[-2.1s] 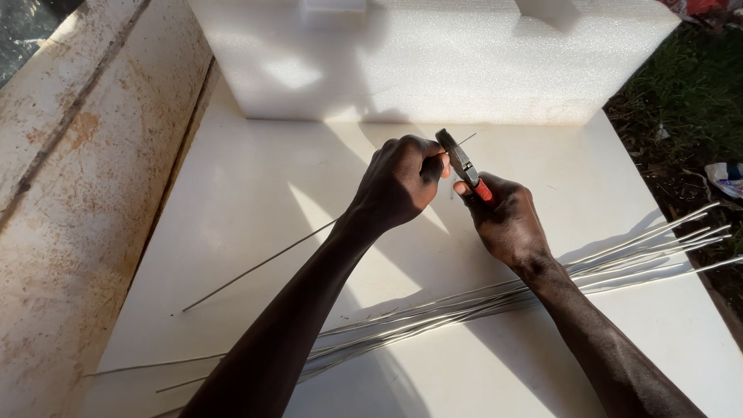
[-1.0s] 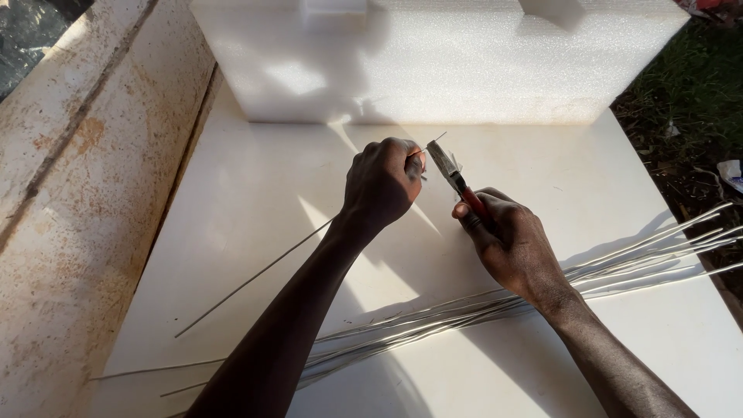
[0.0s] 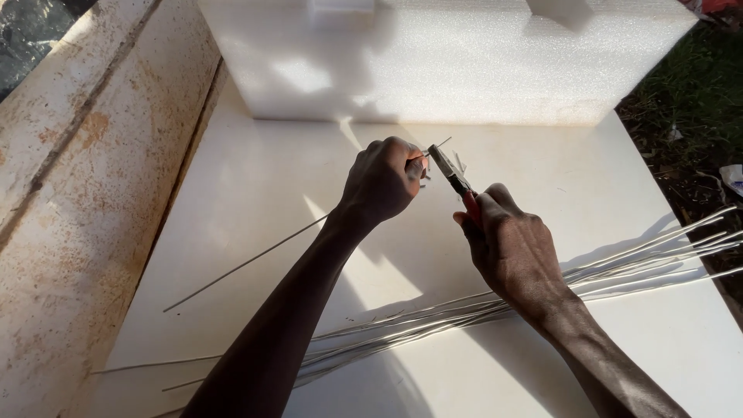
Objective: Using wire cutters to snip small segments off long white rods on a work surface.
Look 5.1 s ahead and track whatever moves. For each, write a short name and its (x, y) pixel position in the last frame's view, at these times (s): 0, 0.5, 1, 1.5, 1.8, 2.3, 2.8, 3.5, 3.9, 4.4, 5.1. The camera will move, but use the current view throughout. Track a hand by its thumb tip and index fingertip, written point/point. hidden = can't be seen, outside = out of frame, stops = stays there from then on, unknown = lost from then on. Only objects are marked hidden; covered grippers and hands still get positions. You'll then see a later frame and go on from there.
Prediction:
red-handled wire cutters: (464, 193) (457, 202) (457, 202) (496, 179) (474, 180) (466, 187) (471, 187) (473, 176) (472, 179) (480, 183) (470, 197)
single long white rod: (308, 226) (293, 220) (298, 226) (311, 213) (321, 212) (333, 220) (336, 223) (339, 229) (337, 232) (329, 232) (322, 217)
left hand: (416, 155)/(411, 180) (401, 150)/(394, 175) (396, 153)/(404, 165) (402, 160)/(409, 161) (417, 158)/(414, 182) (429, 162)/(421, 186) (435, 167)/(433, 189) (440, 157)/(438, 178) (437, 160)/(434, 182) (423, 155)/(416, 182) (425, 153)/(423, 181)
right hand: (457, 214)/(476, 228) (463, 203)/(454, 234) (476, 195)/(449, 224) (493, 184)/(480, 206) (464, 195)/(462, 216) (458, 206)/(457, 223) (462, 207)/(475, 213) (464, 187)/(476, 210) (464, 195)/(479, 191) (475, 200)/(484, 218) (478, 193)/(481, 229)

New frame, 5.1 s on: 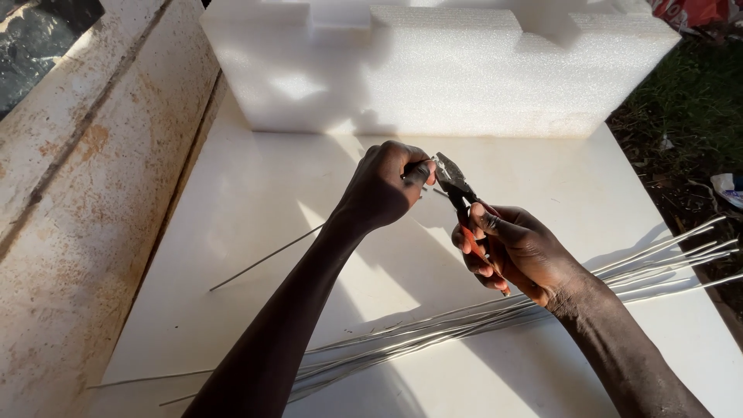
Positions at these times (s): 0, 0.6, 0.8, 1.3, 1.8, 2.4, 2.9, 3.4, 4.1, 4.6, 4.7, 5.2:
red-handled wire cutters: (466, 207) (461, 202) (468, 198) (470, 196) (466, 197) (467, 196) (468, 193) (467, 181) (462, 183) (471, 185) stops
single long white rod: (320, 226) (306, 232) (311, 227) (321, 229) (324, 246) (329, 239) (330, 243) (334, 243) (321, 241) (336, 234) stops
left hand: (422, 163)/(420, 191) (400, 172)/(392, 192) (403, 162)/(404, 161) (415, 163)/(425, 171) (429, 179)/(422, 201) (435, 175)/(428, 201) (435, 171)/(434, 197) (434, 166)/(431, 191) (424, 170)/(426, 190) (424, 172)/(422, 196) (421, 170)/(418, 195) (416, 168)/(418, 190)
right hand: (474, 203)/(477, 238) (458, 217)/(475, 234) (464, 212)/(480, 232) (460, 212)/(468, 234) (458, 213)/(465, 234) (458, 213)/(466, 233) (459, 202)/(480, 211) (458, 182)/(477, 218) (464, 203)/(483, 199) (474, 211)/(484, 231) (474, 209)/(486, 233) (469, 209)/(484, 239)

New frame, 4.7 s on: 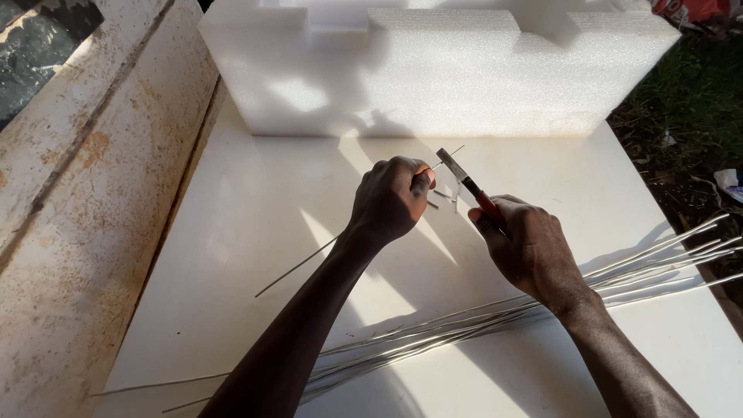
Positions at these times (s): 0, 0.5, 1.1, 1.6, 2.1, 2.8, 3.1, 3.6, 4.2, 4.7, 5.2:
red-handled wire cutters: (472, 188) (469, 192) (457, 200) (454, 213) (449, 212) (483, 201) (490, 196) (465, 194) stops
single long white rod: (336, 238) (333, 234) (330, 232) (316, 235) (313, 238) (411, 177) (314, 236) (323, 244) (312, 266) (302, 277) (319, 263)
left hand: (420, 173)/(417, 198) (415, 172)/(417, 194) (407, 172)/(404, 198) (398, 172)/(393, 194) (399, 163)/(402, 155) (405, 187)/(407, 209) (405, 176)/(405, 200) (426, 172)/(425, 201) (429, 176)/(430, 201) (431, 179)/(440, 199) (437, 178)/(441, 199)
right hand: (474, 212)/(486, 236) (469, 212)/(484, 242) (459, 224)/(476, 229) (447, 213)/(454, 249) (461, 206)/(440, 238) (493, 195)/(473, 221) (490, 194)/(472, 220) (458, 218)/(459, 226) (461, 217)/(467, 228) (460, 216)/(471, 228) (465, 217)/(474, 213)

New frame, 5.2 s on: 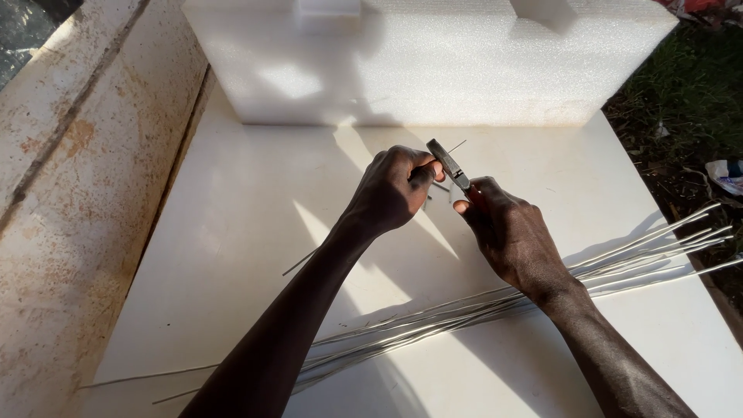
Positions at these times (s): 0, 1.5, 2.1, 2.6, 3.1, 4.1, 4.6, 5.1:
red-handled wire cutters: (463, 182) (465, 175) (472, 181) (462, 196) (457, 203) (463, 191) (471, 176) (460, 184)
single long white rod: (312, 252) (313, 245) (310, 243) (308, 232) (309, 237) (298, 246) (425, 140) (434, 159)
left hand: (431, 166)/(436, 187) (430, 162)/(437, 185) (413, 159)/(416, 180) (423, 154)/(429, 177) (411, 164)/(412, 188) (400, 157)/(403, 155) (413, 156)/(419, 160) (430, 165)/(429, 190)
right hand: (459, 206)/(469, 202) (460, 191)/(469, 195) (464, 199)/(475, 217) (468, 193)/(473, 230) (455, 211)/(459, 242) (473, 188)/(452, 218) (460, 192)/(463, 207) (455, 204)/(462, 220)

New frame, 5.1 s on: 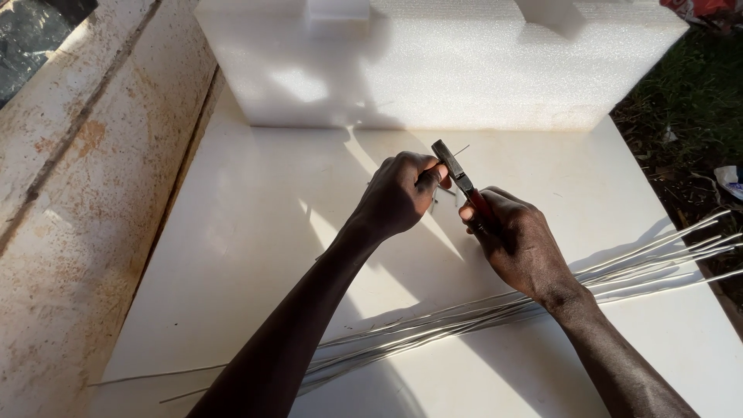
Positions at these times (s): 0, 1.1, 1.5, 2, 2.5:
left hand: (437, 168)/(436, 193) (442, 171)/(446, 194) (441, 169)/(443, 194) (439, 176)/(441, 198) (421, 168)/(430, 185)
right hand: (462, 208)/(468, 224) (471, 197)/(477, 209) (465, 197)/(473, 201) (463, 199)/(465, 228) (474, 204)/(482, 228)

